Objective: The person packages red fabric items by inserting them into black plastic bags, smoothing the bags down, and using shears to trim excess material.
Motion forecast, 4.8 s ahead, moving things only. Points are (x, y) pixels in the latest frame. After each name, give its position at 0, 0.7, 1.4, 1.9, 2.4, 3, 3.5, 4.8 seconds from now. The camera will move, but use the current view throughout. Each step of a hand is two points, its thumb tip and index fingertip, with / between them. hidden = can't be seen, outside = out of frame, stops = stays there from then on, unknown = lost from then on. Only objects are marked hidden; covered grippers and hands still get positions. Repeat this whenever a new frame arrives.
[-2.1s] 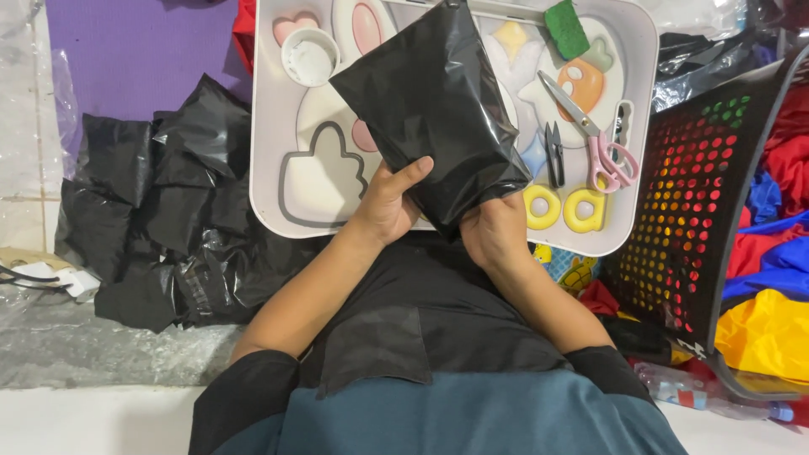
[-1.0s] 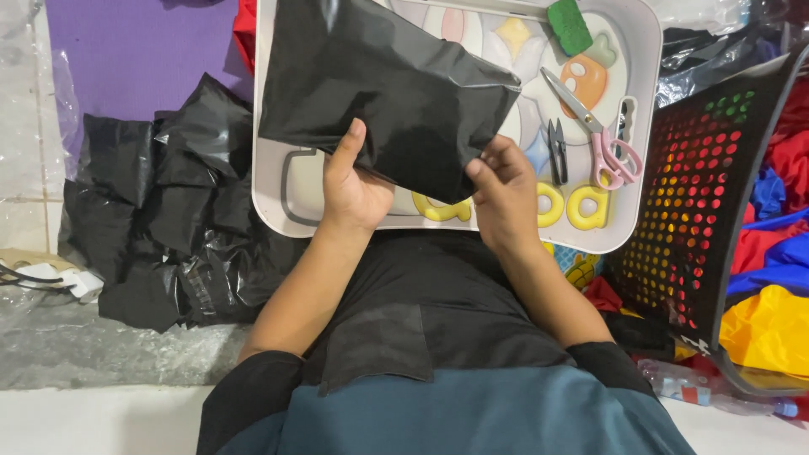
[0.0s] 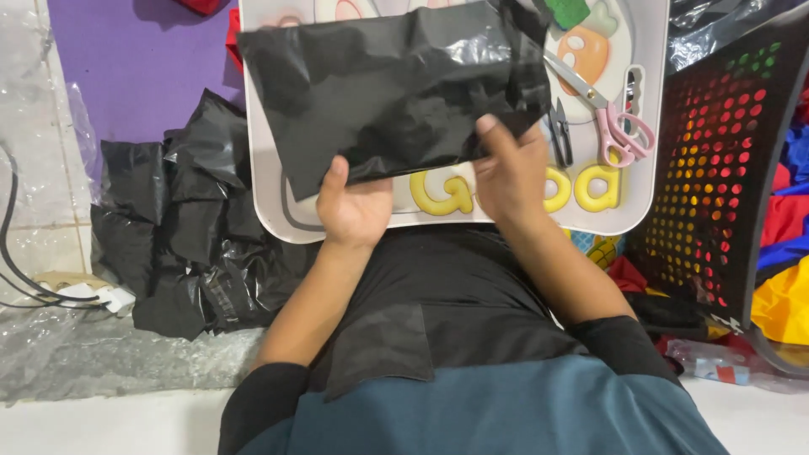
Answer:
black plastic mailer bag: (398, 95) (437, 134) (431, 103) (429, 103) (428, 106) (427, 106) (431, 111) (443, 131)
left hand: (343, 160)/(351, 121) (389, 230)/(388, 234) (437, 154)/(440, 97) (439, 151)/(437, 98) (439, 142)/(436, 89) (438, 142)/(434, 88) (434, 142)/(431, 91) (371, 181)/(412, 136)
right hand: (480, 110)/(494, 101) (534, 48)/(560, 13) (439, 166)/(447, 105) (437, 165)/(445, 106) (438, 158)/(448, 99) (436, 157)/(447, 99) (471, 234)/(452, 152) (492, 211)/(462, 203)

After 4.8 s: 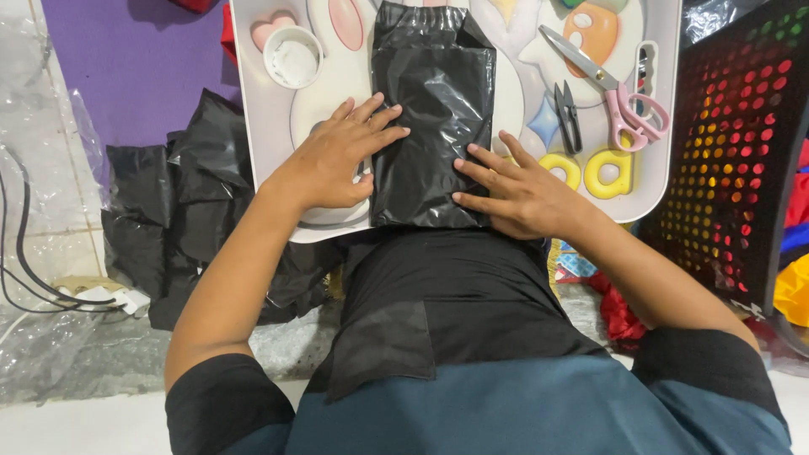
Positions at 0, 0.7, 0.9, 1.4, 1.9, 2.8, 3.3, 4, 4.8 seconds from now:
black plastic mailer bag: (432, 124) (439, 49) (438, 52) (432, 58) (427, 56) (436, 32) (435, 28) (431, 29) (422, 31)
left hand: (363, 178)/(401, 131) (390, 87)/(380, 77) (389, 77)/(371, 69) (417, 74)/(411, 20) (421, 78)/(423, 25) (420, 58)/outside (440, 34)/outside (437, 36)/outside (402, 26)/outside
right hand: (488, 203)/(456, 196) (469, 87)/(489, 22) (471, 63)/(491, 41) (448, 65)/(456, 6) (424, 71)/(435, 14) (428, 68)/(439, 6) (430, 66)/(437, 5) (427, 69)/(431, 6) (418, 69)/(429, 10)

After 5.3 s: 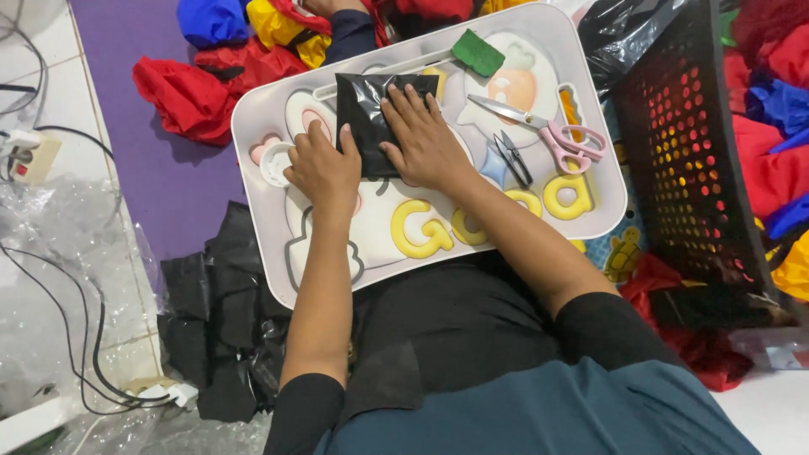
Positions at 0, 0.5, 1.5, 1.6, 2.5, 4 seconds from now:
black plastic mailer bag: (383, 123) (389, 119) (219, 222) (165, 269) hidden hidden
left hand: (346, 129)/(319, 125) (354, 136)/(336, 136) (192, 232)/(167, 233) unknown
right hand: (382, 145)/(383, 102) (383, 146)/(384, 104) (404, 138)/(402, 107) (406, 136)/(402, 108) (397, 162)/(395, 130) (546, 54)/(550, 23)

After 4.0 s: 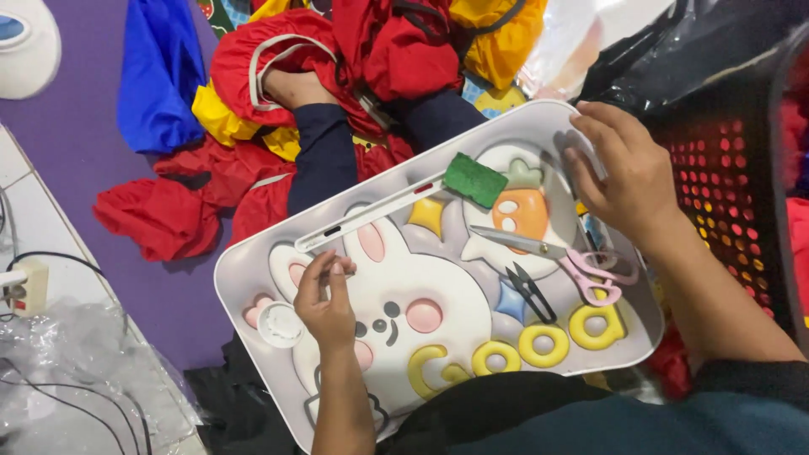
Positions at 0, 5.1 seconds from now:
left hand: (336, 267)/(332, 252) (230, 70)/(220, 37)
right hand: (574, 151)/(578, 118) outside

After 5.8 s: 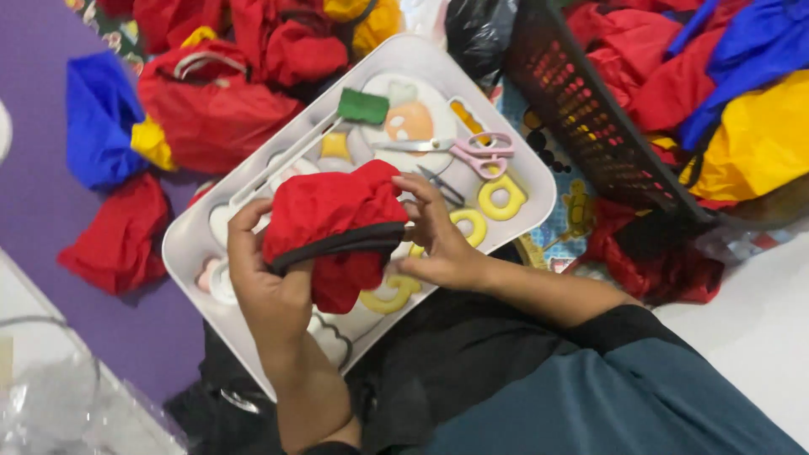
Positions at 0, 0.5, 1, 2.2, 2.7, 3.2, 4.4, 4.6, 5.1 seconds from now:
red fabric cover with black trim: (336, 230) (326, 289) (276, 312) (297, 287) (215, 317) (208, 307) (300, 278) (310, 288) (324, 288)
left hand: (317, 241)/(270, 203) (303, 327)/(254, 297) (208, 356)/(187, 344) (299, 340)/(260, 298) (80, 403)/(48, 380) (37, 378)/(71, 367) (232, 341)/(246, 309) (235, 348)/(250, 308) (261, 335)/(255, 314)
right hand: (391, 273)/(395, 179) (405, 226)/(386, 225) (394, 279)/(395, 270) (422, 239)/(406, 232) unknown

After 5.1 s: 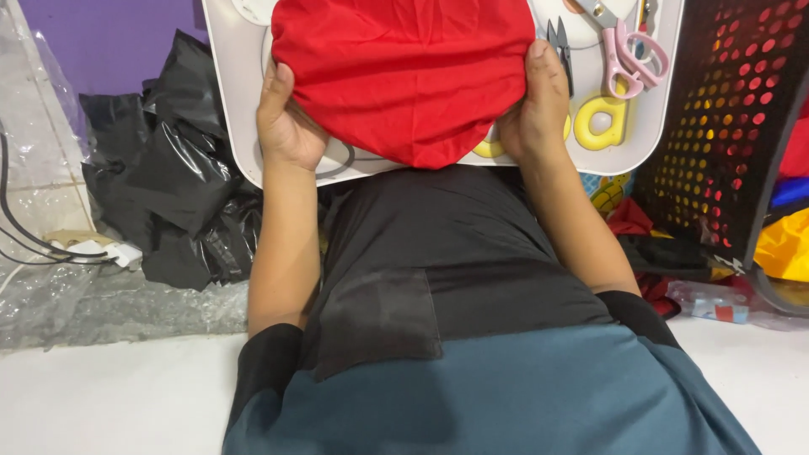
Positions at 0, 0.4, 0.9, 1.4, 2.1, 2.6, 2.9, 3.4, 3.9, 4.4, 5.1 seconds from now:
red fabric cover with black trim: (402, 70) (405, 73) (410, 68) (387, 64) (392, 66) (398, 82) (411, 77) (423, 65) (413, 69) (409, 72) (403, 87)
left hand: (291, 70)/(293, 40) (356, 121)/(309, 40) (274, 67)/(313, 42) (251, 66)/(298, 38) (297, 78)/(309, 60) (274, 75)/(309, 48) (293, 89)/(279, 50) (356, 96)/(351, 105) (337, 83)/(335, 90) (358, 122)/(324, 64) (330, 117)/(335, 91)
right hand: (541, 46)/(517, 58) (513, 71)/(522, 37) (526, 55)/(518, 40) (477, 108)/(505, 26) (486, 89)/(494, 59) (496, 82)/(502, 58) (516, 71)/(521, 40) (503, 74)/(519, 46) (506, 74)/(522, 47) (507, 89)/(527, 56) (444, 124)/(454, 79)

